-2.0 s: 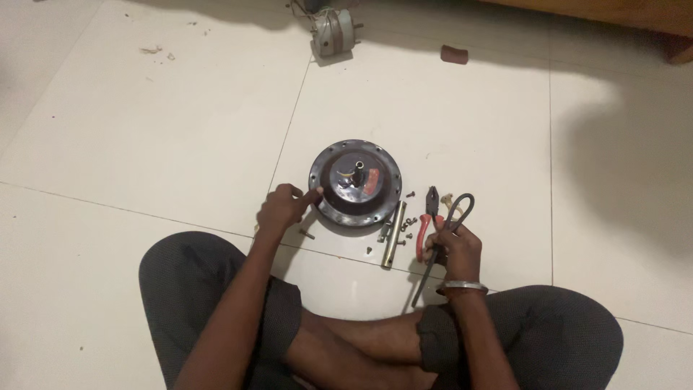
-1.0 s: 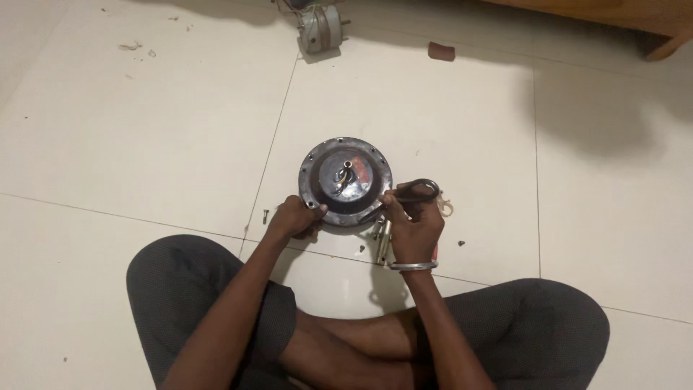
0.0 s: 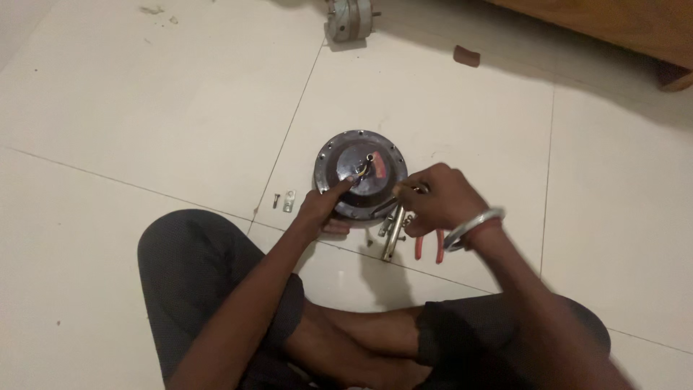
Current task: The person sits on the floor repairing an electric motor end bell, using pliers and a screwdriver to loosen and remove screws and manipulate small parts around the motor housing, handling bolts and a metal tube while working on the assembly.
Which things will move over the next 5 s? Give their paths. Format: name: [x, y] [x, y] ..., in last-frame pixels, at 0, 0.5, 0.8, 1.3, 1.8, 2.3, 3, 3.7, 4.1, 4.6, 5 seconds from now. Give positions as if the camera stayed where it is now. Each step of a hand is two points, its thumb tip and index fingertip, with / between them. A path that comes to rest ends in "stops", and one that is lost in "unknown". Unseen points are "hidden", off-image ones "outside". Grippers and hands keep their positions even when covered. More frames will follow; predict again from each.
dark metal screwdriver with loop handle: [401, 196] [410, 199] [405, 198] [407, 199] [412, 204] [409, 220] [418, 196] [427, 174] [438, 184] [425, 235] [449, 242]
round dark fan motor housing: [361, 175] [366, 175] [366, 174] [366, 173] [372, 174] [377, 177] [375, 175] [378, 175] [377, 175] [380, 177] [365, 173]
left hand: [349, 180]/[340, 199] [354, 179]/[345, 195] [355, 179]/[344, 195] [356, 179]/[345, 187] [362, 180]/[348, 189] [366, 183]/[352, 190] [367, 182]/[352, 194] [369, 180]/[353, 196] [366, 180]/[353, 197] [373, 195]/[343, 208] [373, 225]/[375, 219]
right hand: [398, 193]/[402, 200] [418, 216]/[413, 204] [411, 190]/[426, 198] [417, 195]/[430, 204] [415, 208]/[416, 195] [429, 225]/[438, 227] [419, 200]/[423, 201] [422, 200]/[427, 198] [408, 203]/[414, 207] [437, 245]/[435, 244] [436, 231]/[429, 239]

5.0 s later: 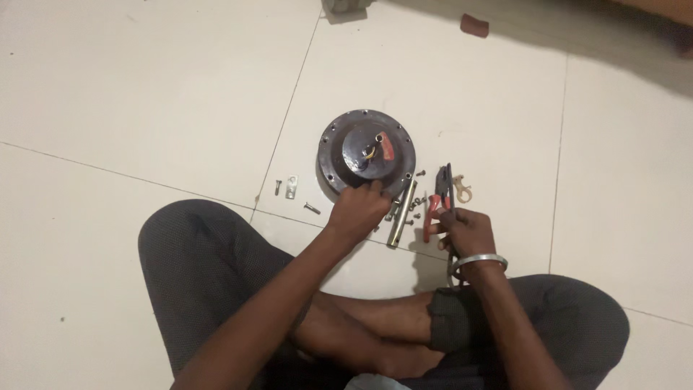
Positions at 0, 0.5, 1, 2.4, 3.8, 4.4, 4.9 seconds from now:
dark metal screwdriver with loop handle: [452, 222] [429, 241] [416, 240] stops
round dark fan motor housing: [366, 155] [353, 153] [345, 153] stops
left hand: [375, 207]/[377, 201] [361, 200]/[359, 196] [352, 199]/[352, 194] [369, 196]/[353, 191] [369, 196]/[355, 192] [362, 198]/[362, 193] [364, 200]/[365, 189]
right hand: [439, 211]/[432, 220] [417, 223]/[410, 226] [408, 222]/[399, 225] [404, 227]/[396, 227] stops

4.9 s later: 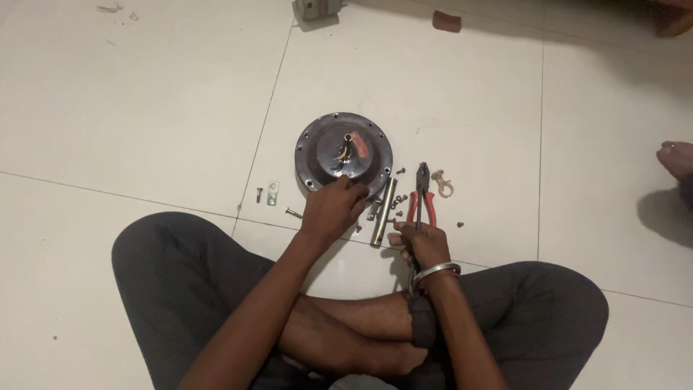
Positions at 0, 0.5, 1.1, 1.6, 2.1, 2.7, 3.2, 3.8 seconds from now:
dark metal screwdriver with loop handle: [417, 238] [502, 137] [493, 128] [448, 263] [443, 263] [438, 259] [434, 258] [423, 254]
round dark fan motor housing: [343, 158] [351, 157] [358, 160] [356, 161] [354, 158] [351, 156] stops
left hand: [364, 203]/[364, 192] [371, 203]/[365, 198] [382, 204]/[363, 193] [365, 206]/[367, 196] [368, 203]/[361, 191] [362, 197]/[355, 195] [372, 202]/[363, 198] [370, 211]/[374, 201]
right hand: [403, 227]/[395, 227] [492, 141]/[473, 137] [481, 115]/[465, 132] [434, 248]/[419, 255] [428, 244]/[415, 250] [424, 242]/[411, 247] [421, 243]/[408, 248] [415, 238]/[402, 240]

